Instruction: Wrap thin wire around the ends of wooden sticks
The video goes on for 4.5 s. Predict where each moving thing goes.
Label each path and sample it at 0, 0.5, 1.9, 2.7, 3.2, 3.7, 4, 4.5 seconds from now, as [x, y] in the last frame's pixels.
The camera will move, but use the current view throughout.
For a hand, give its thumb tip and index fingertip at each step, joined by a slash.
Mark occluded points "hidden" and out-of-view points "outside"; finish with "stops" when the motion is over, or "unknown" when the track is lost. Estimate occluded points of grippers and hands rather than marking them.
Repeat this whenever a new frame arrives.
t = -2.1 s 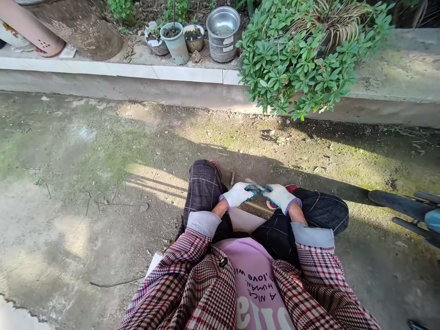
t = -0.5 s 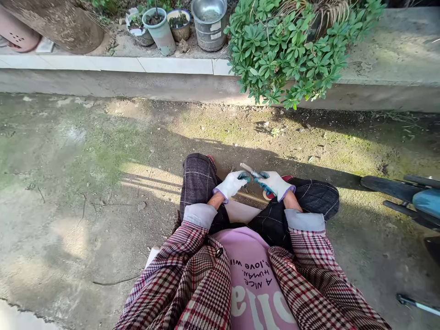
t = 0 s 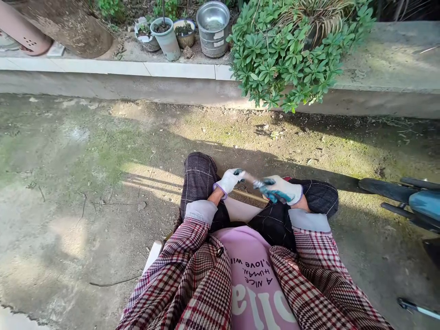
short wooden stick: [257, 183] [255, 183] [260, 169] [254, 190] [251, 197] [258, 172] [252, 193] [253, 183]
thin wire: [250, 180] [250, 181] [253, 175] [249, 184] [247, 189] [254, 178] [250, 189] hidden
left hand: [248, 176]/[246, 177] [246, 180]/[246, 179] [247, 182]/[250, 183] [245, 179]/[245, 178] [246, 180]/[247, 181] [251, 185]/[252, 185] [247, 182]/[247, 183] [249, 183]/[249, 180]

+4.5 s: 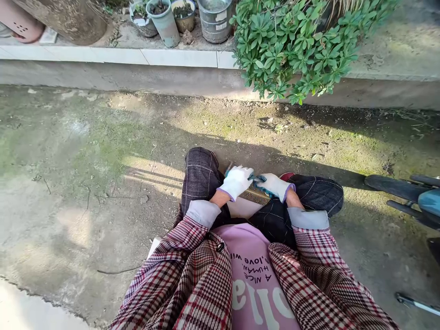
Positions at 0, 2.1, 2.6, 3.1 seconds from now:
short wooden stick: [255, 179] [253, 192] [260, 170] [254, 190]
thin wire: hidden [250, 187] [254, 174] [250, 186]
right hand: [254, 186]/[257, 186] [256, 196]/[260, 194] [258, 176]/[261, 176] [254, 197]/[258, 196]

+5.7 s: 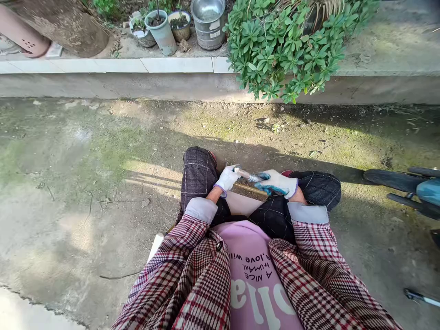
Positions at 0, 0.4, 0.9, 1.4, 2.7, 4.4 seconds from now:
thin wire: hidden [249, 183] [251, 171] [251, 179] [251, 177] [249, 173]
right hand: [255, 187]/[258, 184] [254, 192]/[259, 191] [255, 177]/[258, 177] [255, 189]/[258, 186] [255, 187]/[259, 184] [255, 181]/[257, 187]

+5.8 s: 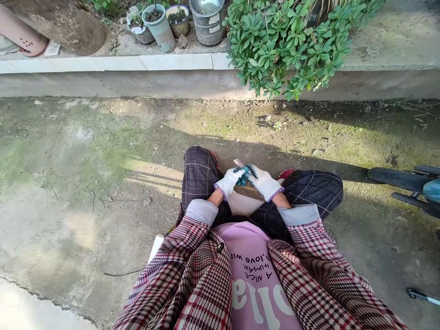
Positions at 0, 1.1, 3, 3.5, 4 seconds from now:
thin wire: hidden [242, 180] [249, 175] [245, 183] [250, 169]

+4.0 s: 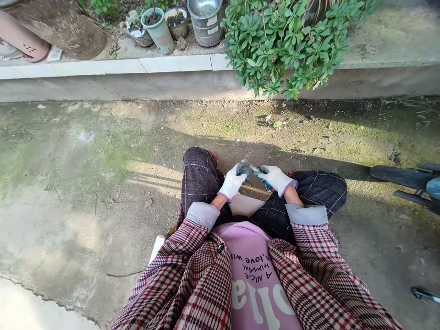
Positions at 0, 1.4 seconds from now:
short wooden stick: [257, 171] [260, 161]
thin wire: [250, 169] [254, 159]
left hand: [248, 175]/[249, 167] [249, 158]/[250, 158]
right hand: [253, 175]/[256, 177] [257, 168]/[262, 167]

